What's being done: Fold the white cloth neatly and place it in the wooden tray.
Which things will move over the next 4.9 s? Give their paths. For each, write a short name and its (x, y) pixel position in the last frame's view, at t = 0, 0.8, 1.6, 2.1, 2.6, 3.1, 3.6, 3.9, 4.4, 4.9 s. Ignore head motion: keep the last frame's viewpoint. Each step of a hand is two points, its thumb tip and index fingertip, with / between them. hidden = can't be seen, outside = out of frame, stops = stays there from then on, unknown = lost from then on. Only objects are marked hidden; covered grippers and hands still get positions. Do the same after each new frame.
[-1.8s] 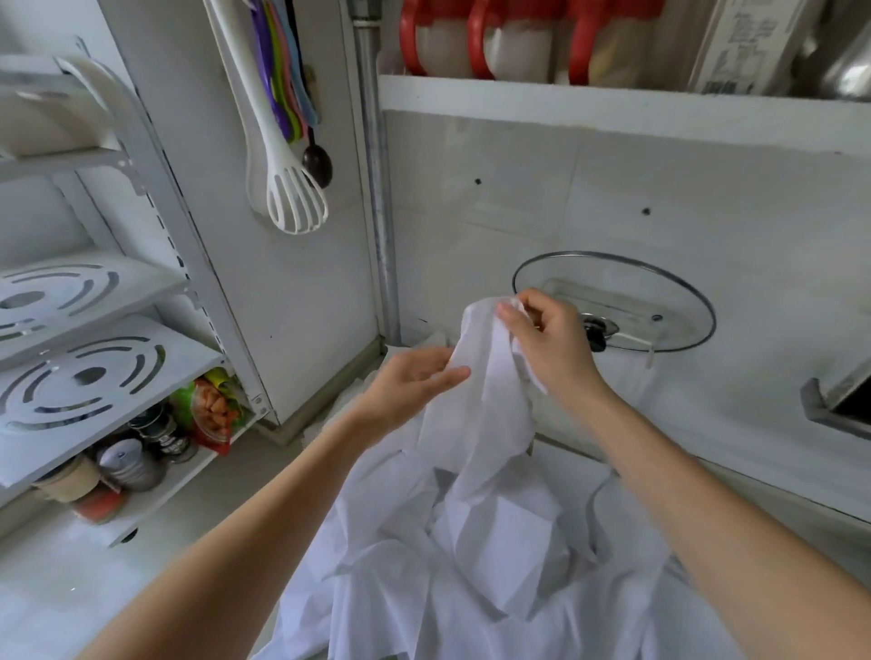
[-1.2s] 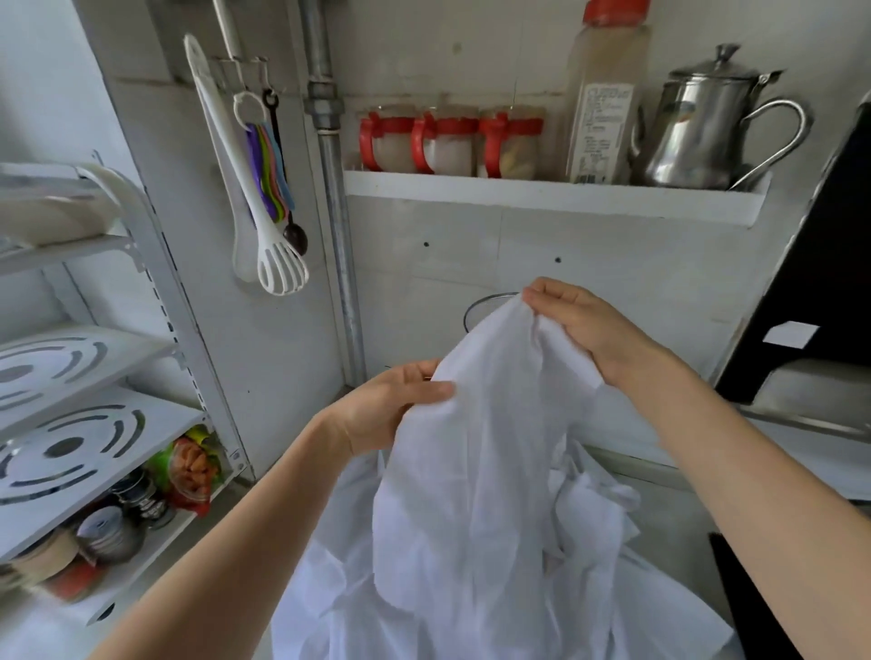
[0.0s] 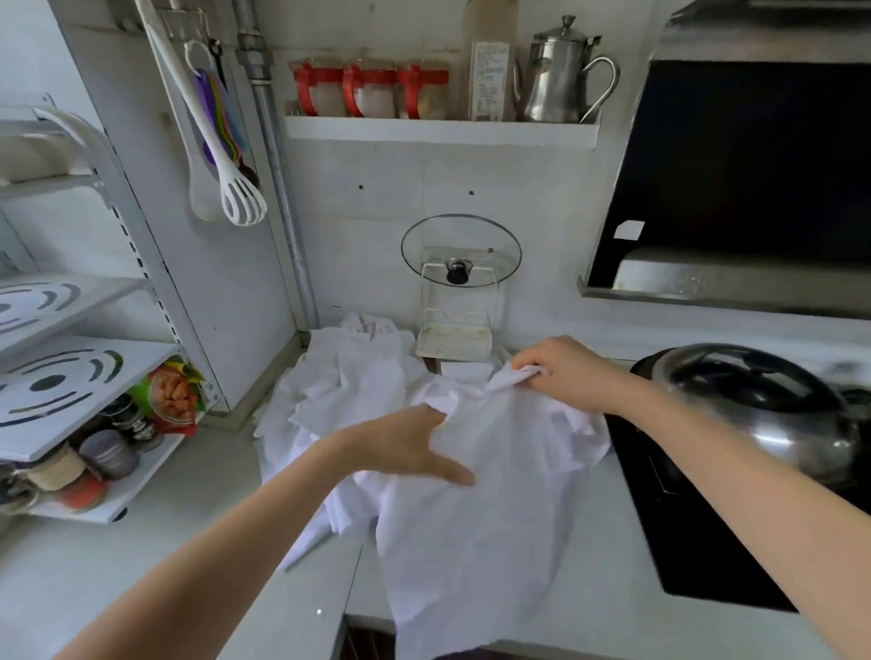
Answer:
white cloth: (479, 501) (50, 480) outside outside outside outside outside outside outside outside
left hand: (469, 466)/(451, 453) outside outside outside outside outside outside outside outside outside
right hand: (526, 382)/(535, 391) (198, 421)/(164, 425) outside outside outside outside (162, 653)/(162, 644) (168, 648)/(164, 640) outside outside/(213, 640)

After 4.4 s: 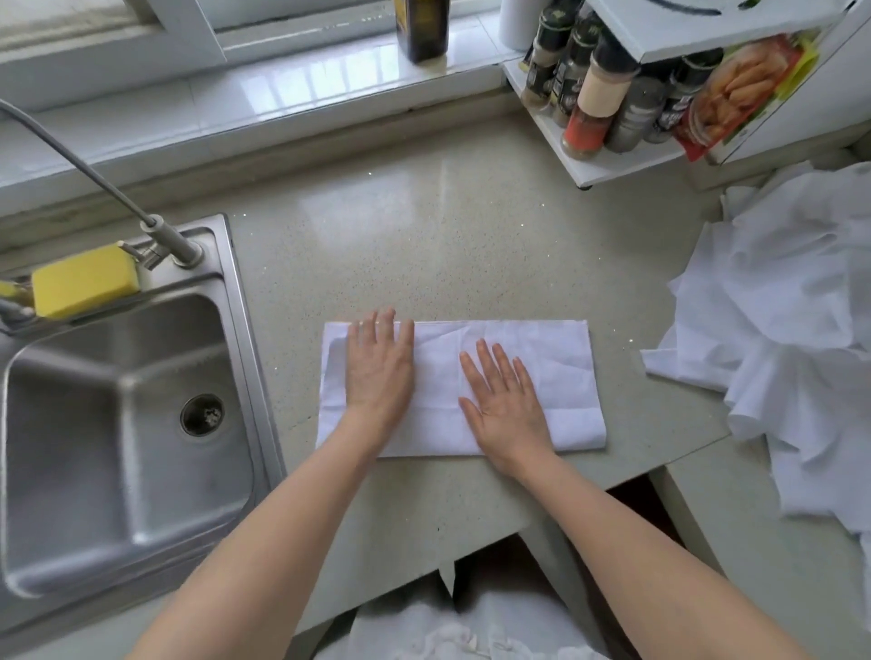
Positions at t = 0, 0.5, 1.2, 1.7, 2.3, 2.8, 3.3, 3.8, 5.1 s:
white cloth: (460, 388) (449, 391) (455, 392) (551, 393) (489, 403) (483, 398) (478, 399) (480, 396) (493, 386)
left hand: (391, 349)/(397, 337) (442, 422)/(431, 367) (447, 457)/(442, 346) (545, 462)/(527, 348) (380, 347)/(419, 382) (390, 346)/(418, 373) (423, 430)/(433, 393) (441, 459)/(433, 411) (476, 445)/(460, 368)
right hand: (464, 397)/(469, 359) (541, 402)/(569, 362) (565, 378)/(590, 400) (678, 360)/(705, 391) (456, 416)/(440, 393) (439, 429)/(433, 396) (533, 467)/(518, 449) (576, 464)/(547, 445) (563, 405)/(555, 352)

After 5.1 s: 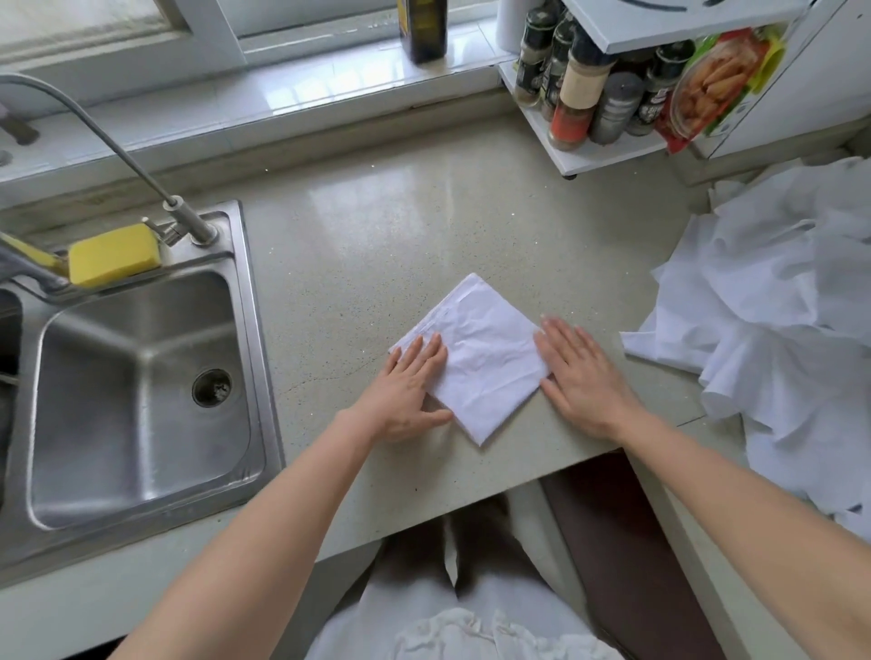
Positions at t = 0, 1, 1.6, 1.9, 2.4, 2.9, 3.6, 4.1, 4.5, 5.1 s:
white cloth: (476, 357) (460, 376) (461, 370) (454, 370) (460, 370) (458, 372) (328, 457) outside outside outside
left hand: (457, 410)/(446, 339) (416, 388)/(402, 414) (402, 362)/(397, 371) (397, 364)/(395, 373) (447, 386)/(438, 342) (420, 382)/(405, 344) (266, 511)/(243, 516) outside unknown
right hand: (542, 376)/(537, 327) (507, 385)/(519, 394) (506, 348)/(517, 366) (499, 332)/(510, 337) (495, 342)/(512, 321) (502, 362)/(497, 321) (368, 444)/(363, 439) outside outside unknown

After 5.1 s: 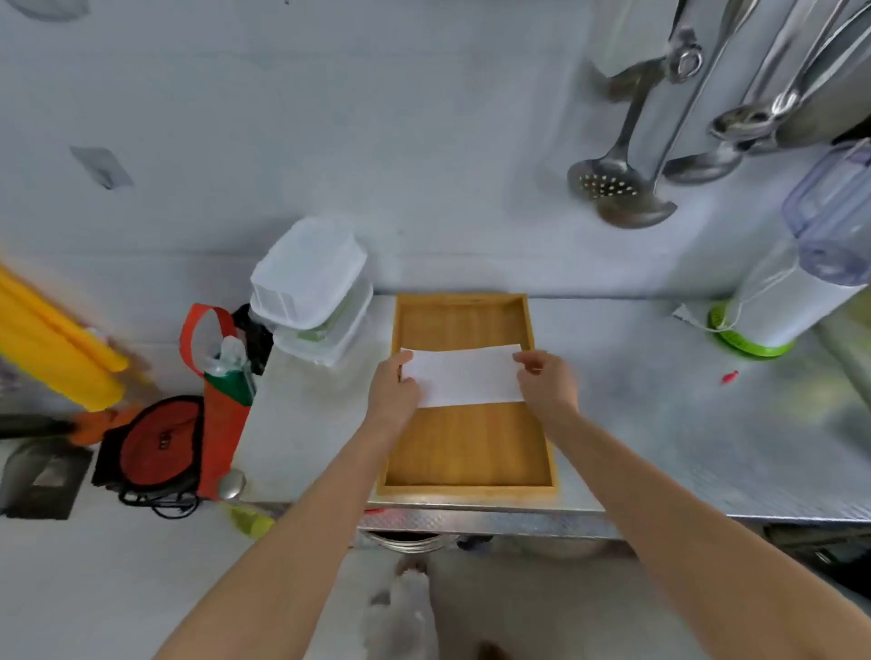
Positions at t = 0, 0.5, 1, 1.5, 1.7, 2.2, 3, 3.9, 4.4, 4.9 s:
white cloth: (464, 376) (463, 325) (462, 324) (456, 321) (456, 321) hidden hidden hidden hidden hidden
left hand: (403, 383)/(410, 352) (433, 320)/(421, 296) (444, 322)/(447, 308) (692, 469)/(690, 472) outside unknown
right hand: (527, 371)/(518, 353) (487, 322)/(499, 301) (496, 327)/(500, 311) (803, 574)/(782, 558) outside unknown

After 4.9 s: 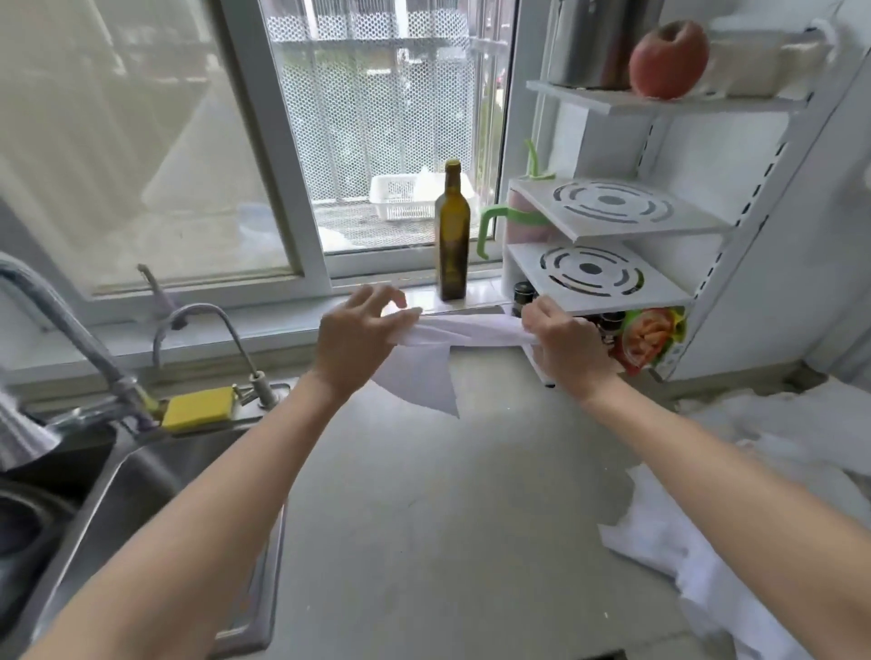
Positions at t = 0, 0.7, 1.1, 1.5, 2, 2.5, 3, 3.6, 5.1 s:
white cloth: (438, 351) (447, 523) (448, 515) (444, 513) (443, 514) (447, 510) (443, 507) (443, 503) (438, 501)
left hand: (393, 315)/(416, 314) (390, 594)/(362, 578) (396, 501)/(375, 513) (381, 469)/(369, 488) (369, 471)/(367, 480) (361, 478)/(365, 480) (362, 478)/(363, 480) (430, 520)/(419, 492) (406, 456)/(401, 464)
right hand: (548, 332)/(537, 332) (530, 598)/(536, 578) (509, 512)/(527, 500) (493, 466)/(504, 472) (503, 446)/(506, 450) (504, 449)/(501, 449) (484, 459)/(489, 443) (447, 507)/(445, 479) (475, 436)/(477, 428)

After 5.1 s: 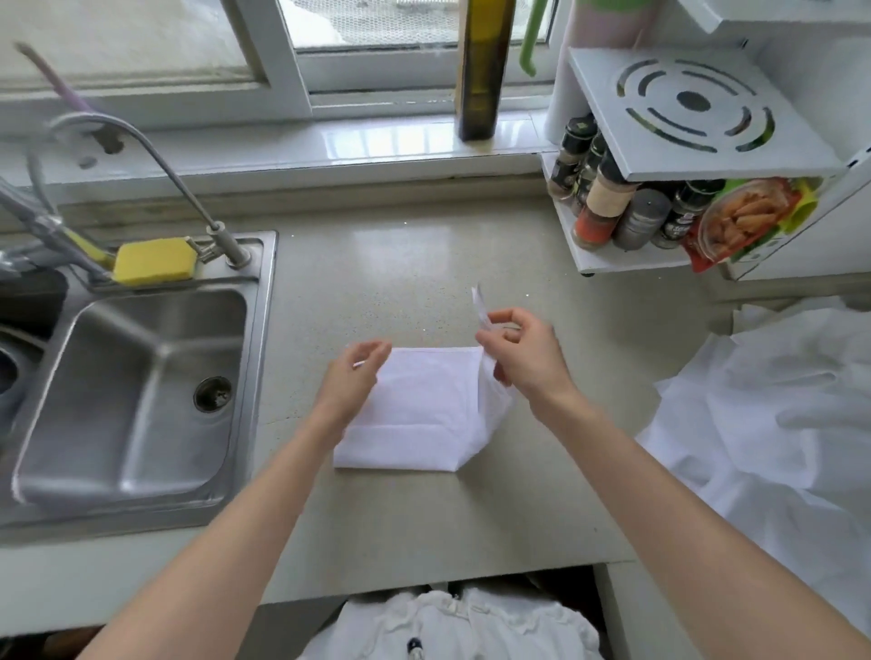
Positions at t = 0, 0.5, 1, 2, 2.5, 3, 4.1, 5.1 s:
white cloth: (425, 406) (406, 402) (396, 409) (399, 402) (401, 398) (401, 409) (385, 400) (381, 388)
left hand: (392, 346)/(387, 350) (312, 370)/(351, 400) (344, 414)/(346, 406) (342, 416)/(349, 390) (348, 415)/(344, 374) (334, 404)/(343, 387) (364, 462)/(380, 442) (320, 381)/(320, 392)
right hand: (481, 333)/(484, 323) (365, 398)/(357, 374) (369, 402)/(365, 382) (474, 452)/(443, 413) (417, 412)/(412, 375) (444, 360)/(446, 365) (421, 406)/(434, 414) (423, 342)/(427, 349)

